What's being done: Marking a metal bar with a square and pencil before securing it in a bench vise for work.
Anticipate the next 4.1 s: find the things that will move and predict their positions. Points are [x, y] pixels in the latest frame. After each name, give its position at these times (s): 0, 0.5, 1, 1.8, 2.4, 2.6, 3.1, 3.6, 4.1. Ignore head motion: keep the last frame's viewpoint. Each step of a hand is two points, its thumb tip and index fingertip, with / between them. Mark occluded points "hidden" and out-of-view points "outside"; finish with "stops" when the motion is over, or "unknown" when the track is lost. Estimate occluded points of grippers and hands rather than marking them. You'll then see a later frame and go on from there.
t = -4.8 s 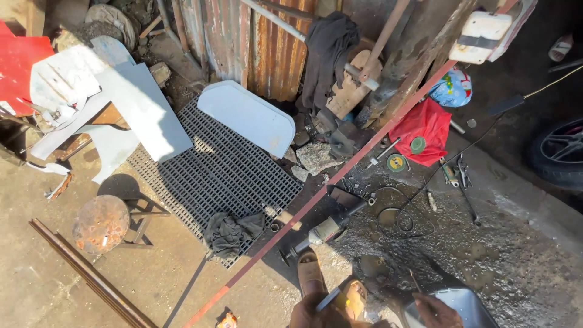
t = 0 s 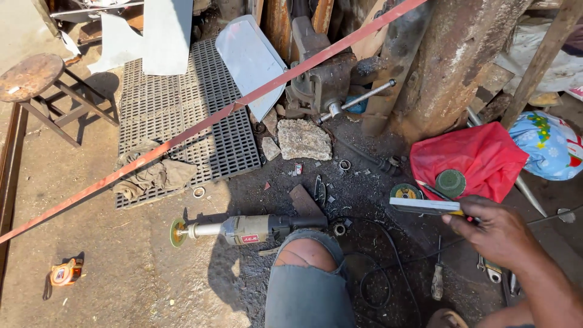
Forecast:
try square with yellow blade: [442, 209] [428, 249] [456, 250] [428, 241] [466, 244] [457, 234] [417, 242] [437, 212] [429, 211]
black pencil: [439, 194] [426, 220] [457, 201] [429, 199] [456, 205] [445, 205] [402, 209] hidden hidden
right hand: [447, 221]/[453, 218] [430, 225]/[436, 227] [454, 210]/[459, 198] [434, 211]/[438, 198] [467, 233]/[471, 214] [461, 239]/[462, 221] [419, 250]/[420, 246] [435, 215]/[440, 211] [429, 213]/[434, 209]

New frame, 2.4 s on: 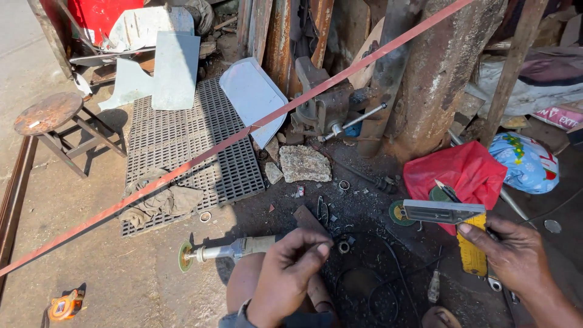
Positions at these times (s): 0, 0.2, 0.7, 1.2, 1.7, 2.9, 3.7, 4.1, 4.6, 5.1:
try square with yellow blade: [463, 228] [457, 229] [423, 252] [438, 226] [430, 228] [415, 215] stops
black pencil: [451, 195] [446, 207] [413, 232] hidden hidden hidden [443, 236] stops
steel vise handle: [353, 122] [353, 122] [353, 122] [353, 122] [353, 122] [353, 122] [363, 123] [360, 122] [334, 127] [345, 137]
left hand: [326, 248]/[330, 248] [375, 187]/[379, 189] [381, 201]/[374, 198] [362, 188]/[354, 185] [362, 193]/[355, 190] [339, 154]/[337, 157] [340, 156]/[323, 138] [340, 162]/[323, 138] [367, 176]/[360, 171] [276, 140]/[266, 148]
right hand: [465, 231]/[466, 214] [460, 238]/[459, 223] [423, 259]/[424, 256] [434, 227]/[439, 224] [428, 228]/[433, 224] [411, 170]/[405, 169] [437, 98]/[409, 100] [432, 96]/[404, 100] [369, 75]/[351, 85] [360, 137]/[344, 148]

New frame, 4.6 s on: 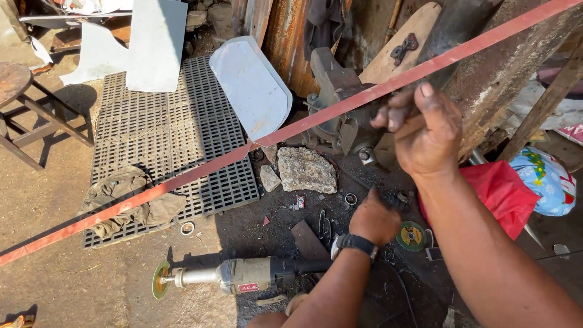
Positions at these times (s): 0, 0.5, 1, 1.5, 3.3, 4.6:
long red metal bar: [314, 119] [314, 119] [314, 119] [314, 119] [271, 184] [344, 185]
steel vise handle: [366, 159] [365, 157] [403, 137] [371, 162] [334, 160] [334, 160]
left hand: [392, 210]/[379, 197] [279, 159]/[263, 164] [208, 170]/[216, 160] [205, 169]/[216, 158] [185, 163]/[194, 149] [328, 159]/[311, 132]
right hand: [427, 89]/[396, 99] [384, 158]/[361, 168] [414, 141]/[420, 125] [377, 165]/[380, 158] [509, 244]/[510, 218] [507, 182]/[501, 165]

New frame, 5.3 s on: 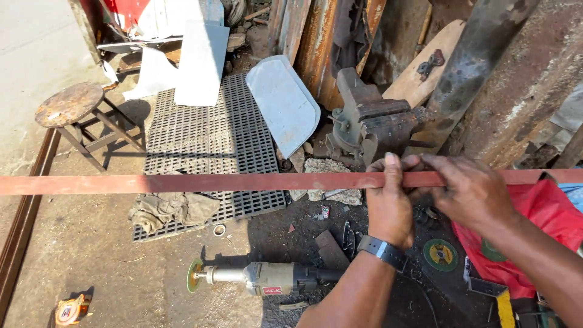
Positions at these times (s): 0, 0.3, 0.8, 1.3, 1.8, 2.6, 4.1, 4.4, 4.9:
long red metal bar: [319, 181] [280, 135] [296, 134] [306, 148] [317, 144] [320, 135] [322, 138] [315, 140] [314, 137]
steel vise handle: [339, 191] [339, 191] [339, 191] [339, 191] [339, 191] [339, 191] [401, 145] [425, 148] [366, 184]
left hand: [392, 155]/[399, 161] [297, 195]/[279, 151] [217, 145]/[218, 113] [262, 140]/[255, 131] [273, 141]/[266, 131] [274, 137]/[254, 126] [279, 147]/[274, 151] [281, 147]/[276, 147] [280, 145]/[274, 145]
right hand: [436, 185]/[423, 155] [512, 156]/[496, 143] [536, 171]/[523, 168] [550, 145]/[532, 129] [546, 105]/[540, 92] [507, 126]/[533, 108] [384, 187]/[402, 151] [404, 173]/[422, 148] [362, 204]/[361, 182]

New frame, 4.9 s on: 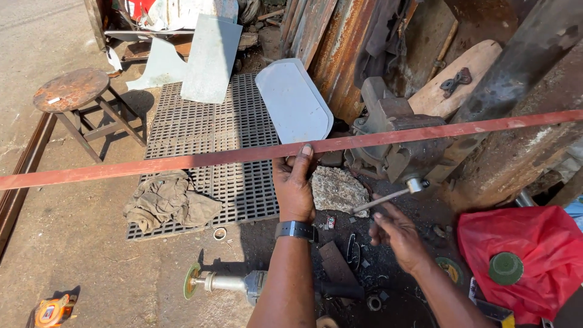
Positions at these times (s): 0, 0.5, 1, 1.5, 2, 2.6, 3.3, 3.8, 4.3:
long red metal bar: [332, 145] [339, 141] [339, 142] [345, 137] [364, 136] [338, 135] stops
steel vise handle: [387, 198] [452, 163] stops
straight grinder with green disc: [256, 285] [256, 285] [256, 285] [256, 285] [256, 285] [256, 285] [271, 283] [274, 294] [305, 275]
left hand: [306, 151]/[299, 150] [308, 146]/[294, 143] [305, 148]/[296, 147] [305, 145]/[295, 144] [308, 144]/[296, 147] [298, 157]/[302, 161] [246, 278]/[238, 305] [232, 276]/[231, 280] [250, 259]/[251, 267]
right hand: [380, 218]/[378, 194] [453, 179]/[463, 152] [471, 141]/[480, 134] [505, 104]/[529, 85] [495, 156]/[530, 131] outside outside unknown

